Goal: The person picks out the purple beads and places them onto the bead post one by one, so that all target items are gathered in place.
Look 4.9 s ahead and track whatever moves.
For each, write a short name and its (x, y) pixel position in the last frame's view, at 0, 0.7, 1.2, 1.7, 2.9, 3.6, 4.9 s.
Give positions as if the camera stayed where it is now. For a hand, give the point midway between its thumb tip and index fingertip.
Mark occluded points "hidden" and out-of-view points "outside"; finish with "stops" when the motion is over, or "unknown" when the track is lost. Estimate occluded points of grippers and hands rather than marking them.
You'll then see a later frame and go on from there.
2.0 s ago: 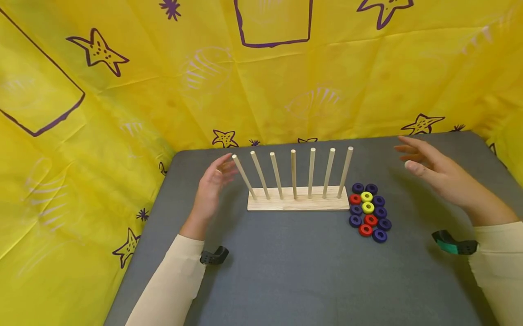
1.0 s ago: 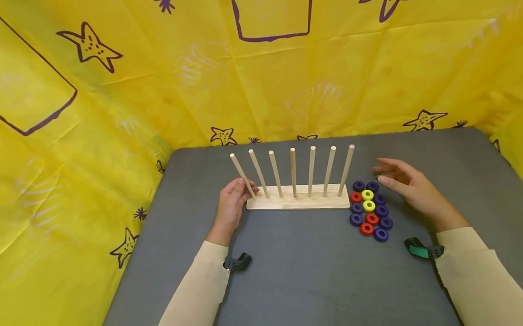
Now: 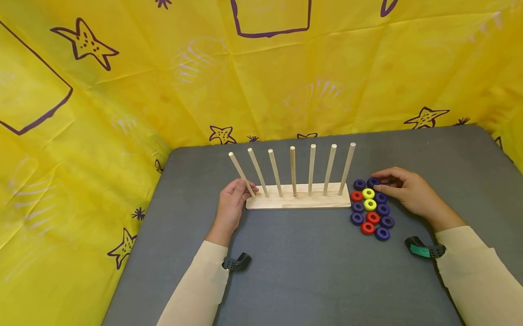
purple ring bead: (373, 183) (376, 180) (378, 179) (382, 176) (382, 174) (378, 172) (376, 166)

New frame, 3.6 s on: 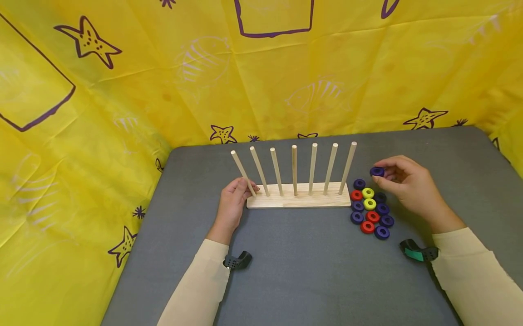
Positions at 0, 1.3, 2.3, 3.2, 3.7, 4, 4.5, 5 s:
purple ring bead: (378, 171) (377, 165) (365, 152) (359, 144) (355, 144) (354, 146) (353, 148) (341, 192)
right hand: (376, 175) (376, 172) (365, 157) (359, 150) (355, 149) (353, 151) stops

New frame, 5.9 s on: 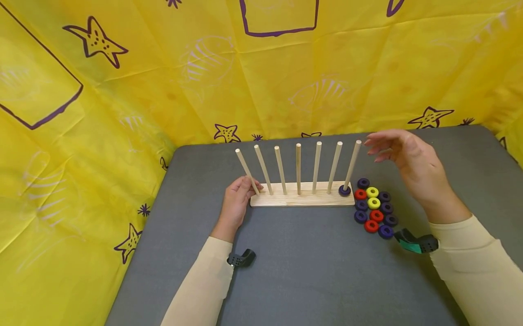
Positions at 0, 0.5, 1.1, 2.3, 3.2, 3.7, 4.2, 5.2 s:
purple ring bead: (364, 183) (364, 183) (364, 183) (364, 181) (369, 176) (369, 174) (373, 172) (373, 169)
right hand: (388, 138) (386, 142) (379, 153) (363, 177) (366, 176) (367, 174) (368, 172) (370, 170)

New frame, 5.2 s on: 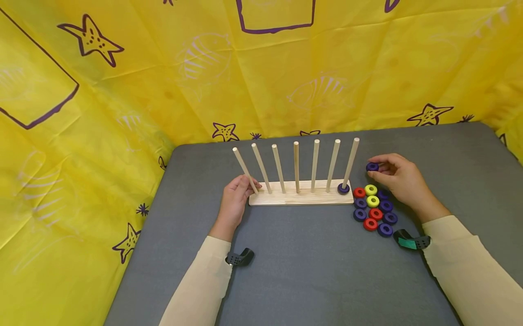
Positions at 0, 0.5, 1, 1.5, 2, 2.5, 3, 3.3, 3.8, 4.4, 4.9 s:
purple ring bead: (372, 168) (372, 165) (371, 164) (371, 163) (371, 162) (370, 162) (370, 161) (370, 159) (373, 154) (377, 143) (364, 140)
right hand: (369, 168) (369, 167) (369, 167) (368, 165) (368, 164) (367, 164) (368, 163) (368, 161) (372, 157) (378, 149) (365, 145)

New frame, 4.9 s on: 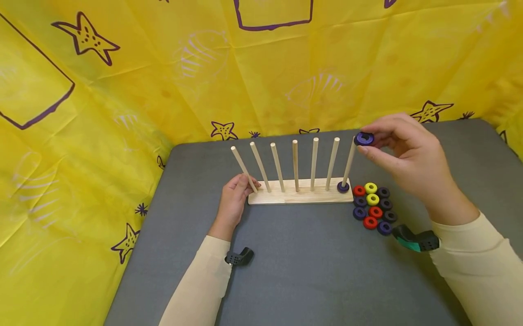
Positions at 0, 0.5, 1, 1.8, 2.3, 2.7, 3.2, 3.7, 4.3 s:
purple ring bead: (364, 139) (358, 137) (357, 138) (355, 142) (344, 183) stops
right hand: (365, 143) (357, 142) (356, 141) (353, 146) (355, 146) (357, 146) (371, 139) (397, 134) (401, 145)

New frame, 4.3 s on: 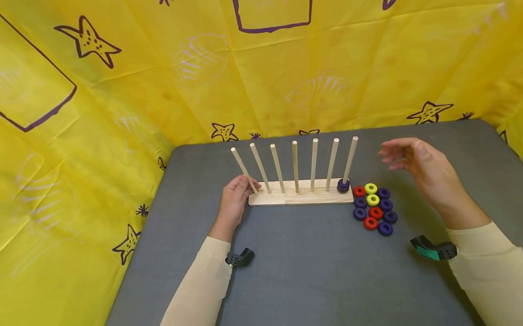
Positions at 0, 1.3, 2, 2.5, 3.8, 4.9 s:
purple ring bead: (383, 193) (383, 193) (384, 191) (386, 188) (388, 186) (389, 179)
right hand: (400, 145) (390, 173) (381, 188) (382, 188) (385, 186) (385, 181)

